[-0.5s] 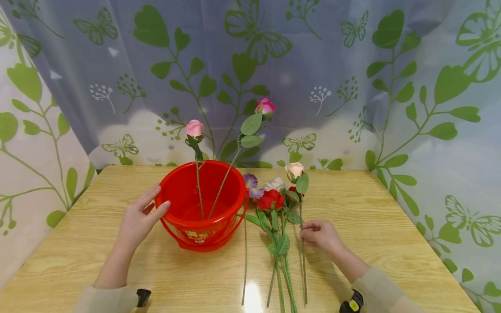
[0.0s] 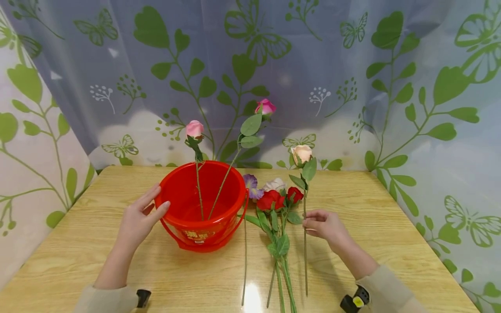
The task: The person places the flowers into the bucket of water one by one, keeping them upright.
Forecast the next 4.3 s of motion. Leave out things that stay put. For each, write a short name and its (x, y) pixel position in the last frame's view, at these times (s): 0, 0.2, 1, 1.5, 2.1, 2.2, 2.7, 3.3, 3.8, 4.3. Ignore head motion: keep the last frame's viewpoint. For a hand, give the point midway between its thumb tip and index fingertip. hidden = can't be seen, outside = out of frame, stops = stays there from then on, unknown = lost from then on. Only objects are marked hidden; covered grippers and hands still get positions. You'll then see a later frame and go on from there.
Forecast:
peach rose: (301, 155) (300, 146) (293, 102) (292, 68) (289, 42) (285, 39) (258, 59) (237, 91) (228, 110) (205, 119)
right hand: (300, 215) (299, 210) (282, 182) (271, 158) (256, 135) (251, 133) (235, 145) (229, 166) (226, 177) (222, 181)

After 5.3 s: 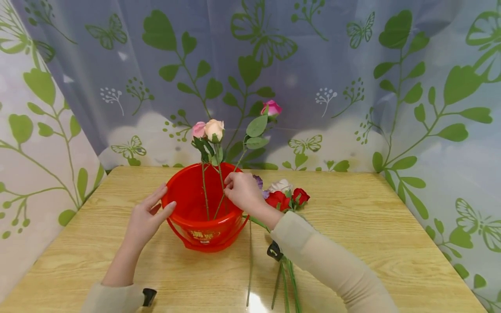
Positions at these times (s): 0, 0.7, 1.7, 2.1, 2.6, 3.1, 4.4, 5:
right hand: (226, 186) (237, 188) (280, 209) (286, 219) (289, 227) (290, 229) (286, 232) (288, 227)

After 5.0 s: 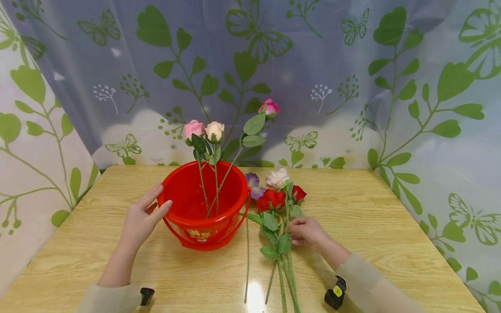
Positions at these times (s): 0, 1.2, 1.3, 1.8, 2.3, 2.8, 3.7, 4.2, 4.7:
white rose: (278, 179) (289, 137) (288, 134) (292, 108) (308, 71) (323, 41) (320, 51) (312, 57) (292, 66)
right hand: (285, 224) (293, 201) (292, 198) (289, 185) (289, 160) (285, 138) (276, 132) (267, 136) (256, 146)

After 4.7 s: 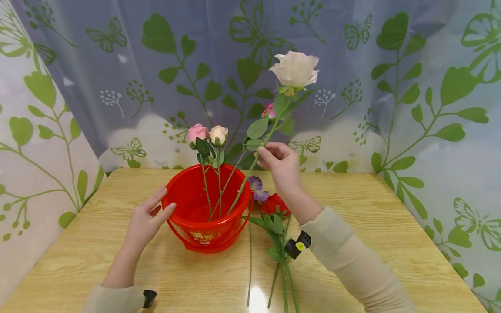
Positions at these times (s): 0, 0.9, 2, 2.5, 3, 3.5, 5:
white rose: (295, 70) (257, 91) (240, 108) (230, 114) (226, 120) (223, 120) (234, 124)
right hand: (259, 149) (244, 165) (236, 173) (231, 178) (228, 182) (227, 181) (241, 183)

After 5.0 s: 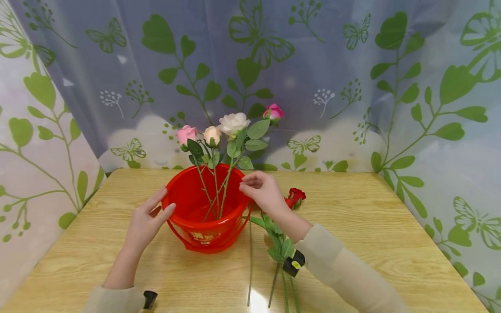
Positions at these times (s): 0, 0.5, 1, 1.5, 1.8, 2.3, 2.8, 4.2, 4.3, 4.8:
small dark red rose: (297, 197) (297, 197) (297, 197) (297, 197) (297, 197) (297, 197) (297, 197) (297, 195) (299, 193) (306, 177)
right hand: (241, 182) (253, 194) (266, 201) (276, 209) (280, 213) (288, 218) (288, 222) (285, 223) (286, 222) (294, 211)

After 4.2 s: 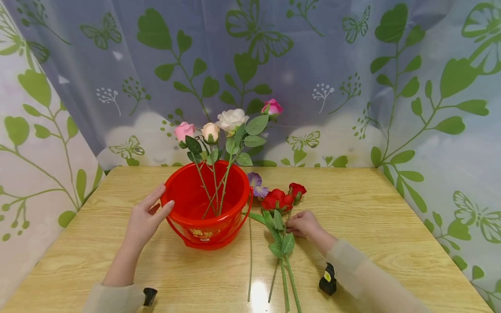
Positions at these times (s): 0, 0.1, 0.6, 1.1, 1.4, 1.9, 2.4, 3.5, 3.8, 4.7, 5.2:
small dark red rose: (297, 191) (298, 190) (306, 173) (310, 159) (312, 150) (311, 133) (310, 104) (348, 61) (336, 62) (269, 101) (244, 124)
right hand: (285, 220) (285, 218) (294, 207) (296, 199) (295, 195) (294, 183) (287, 162) (297, 127) (285, 127) (248, 157) (235, 173)

